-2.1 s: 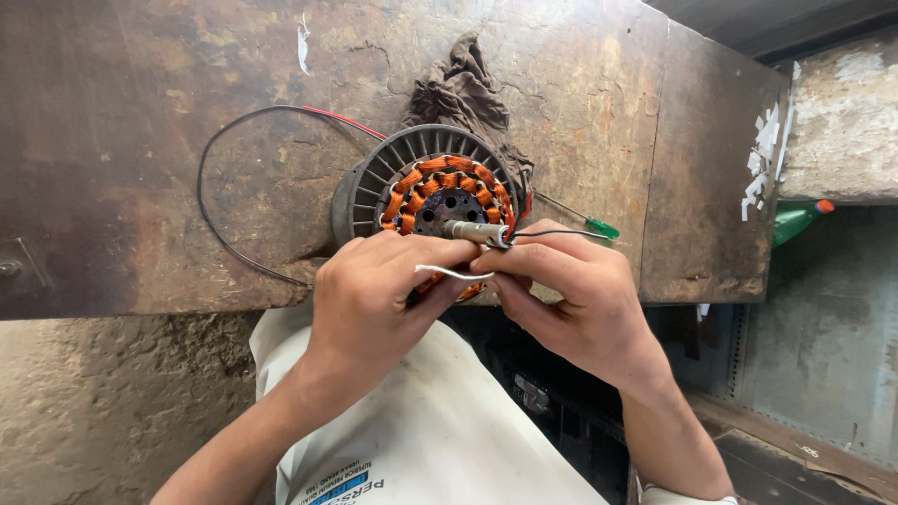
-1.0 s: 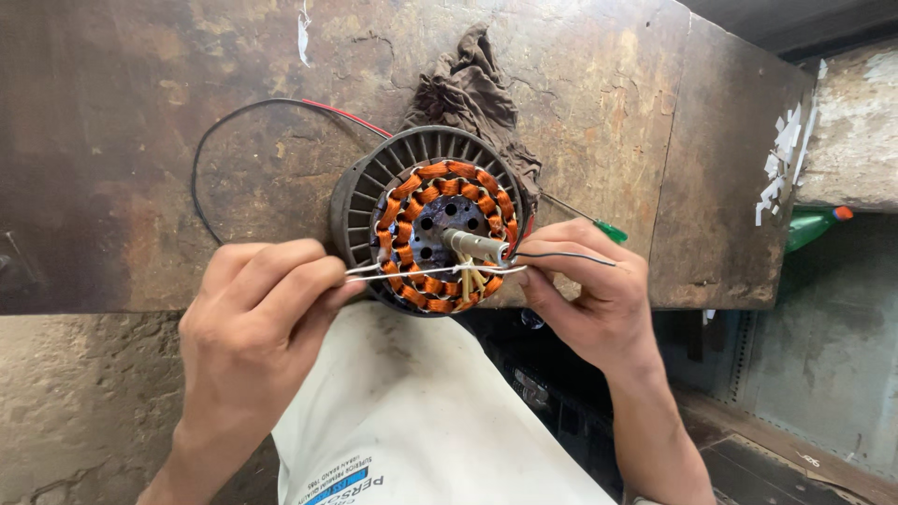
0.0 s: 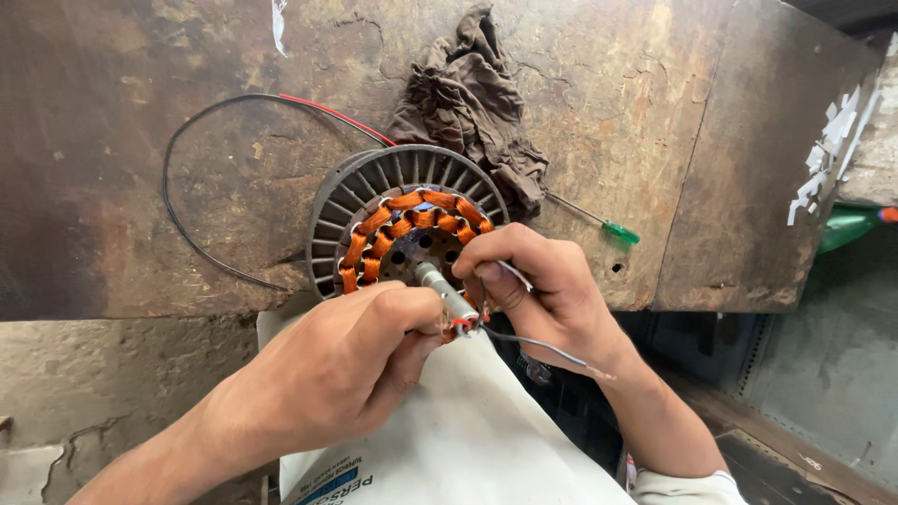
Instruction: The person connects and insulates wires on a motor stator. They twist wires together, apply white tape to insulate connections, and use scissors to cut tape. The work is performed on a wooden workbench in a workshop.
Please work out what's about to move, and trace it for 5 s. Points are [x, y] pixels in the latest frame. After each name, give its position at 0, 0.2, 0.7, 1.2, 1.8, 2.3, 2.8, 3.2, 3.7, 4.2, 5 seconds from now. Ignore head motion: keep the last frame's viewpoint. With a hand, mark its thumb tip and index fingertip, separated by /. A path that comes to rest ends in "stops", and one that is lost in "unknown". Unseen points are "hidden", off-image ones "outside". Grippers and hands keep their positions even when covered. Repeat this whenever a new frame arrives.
white tying string: [456, 296] [459, 295] [444, 309] [429, 294] [431, 289] [426, 325] [424, 303] [449, 332] [434, 298] [433, 311] [445, 302]
gray ribbed spool of red and black wire: [406, 231] [405, 227] [407, 239] [406, 241] [403, 242] [397, 253] [375, 249] [378, 236] [382, 239] [385, 241] [386, 228]
left hand: [424, 340]/[427, 313] [413, 341]/[420, 310] [410, 342]/[433, 298] [383, 325]/[414, 285] [412, 309]/[408, 281] [419, 392]/[401, 361] [422, 387]/[402, 359] [426, 327]/[431, 290] [416, 335]/[438, 310] [402, 347]/[418, 318] [414, 385]/[420, 355]
right hand: [484, 268]/[473, 267] [483, 269]/[470, 268] [488, 299]/[474, 286] [474, 306]/[470, 298] [483, 296]/[472, 280] [453, 338]/[445, 305] [451, 356]/[422, 326] [487, 325]/[468, 302] [458, 324]/[469, 331] [449, 341]/[462, 345] [572, 275]/[522, 288]

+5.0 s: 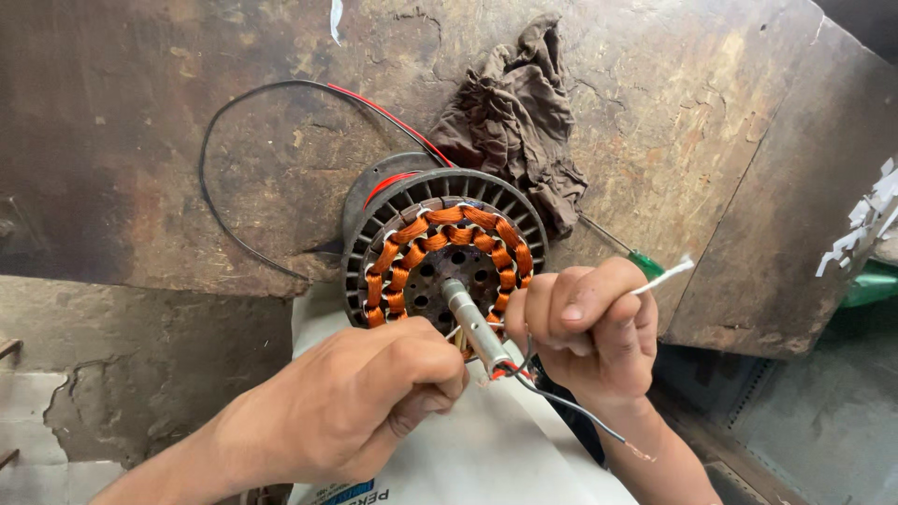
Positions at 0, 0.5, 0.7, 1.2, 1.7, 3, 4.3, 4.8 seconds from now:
copper-wound motor stator with shaft and leads: [449, 282] [451, 283] [449, 282] [441, 258] [454, 294] outside [509, 503] outside
white tying string: [484, 325] [481, 316] [452, 317] [450, 292] [493, 269] [581, 453] [664, 418] [565, 496]
gray ribbed spool of red and black wire: [438, 244] [416, 234] [427, 275] [441, 308] [448, 394] stops
left hand: [439, 400]/[453, 379] [427, 386]/[467, 346] [422, 377]/[442, 364] [429, 340]/[442, 314] [485, 293]/[469, 257] outside/[545, 460] [571, 476]/[577, 433] [594, 501]/[601, 455]
right hand: [622, 321]/[566, 324] [558, 308]/[519, 282] [540, 327]/[576, 275] [476, 319]/[477, 301] [565, 256]/[569, 236] [747, 501]/[744, 485] outside [603, 498]/[601, 496]

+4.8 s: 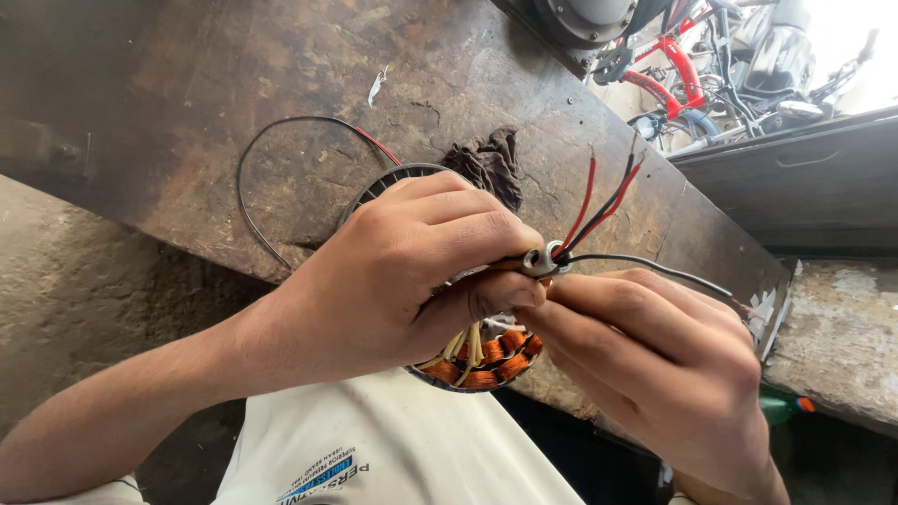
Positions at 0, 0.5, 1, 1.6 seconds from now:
white tying string: [507, 325] [513, 316] [491, 307] [482, 299]
left hand: [526, 292]/[531, 252] [528, 290]/[531, 247] [531, 279]/[533, 234] [533, 261]/[532, 225]
right hand: [533, 338]/[531, 305] [553, 366]/[550, 346] [534, 333]/[513, 292] [518, 354]/[477, 319]

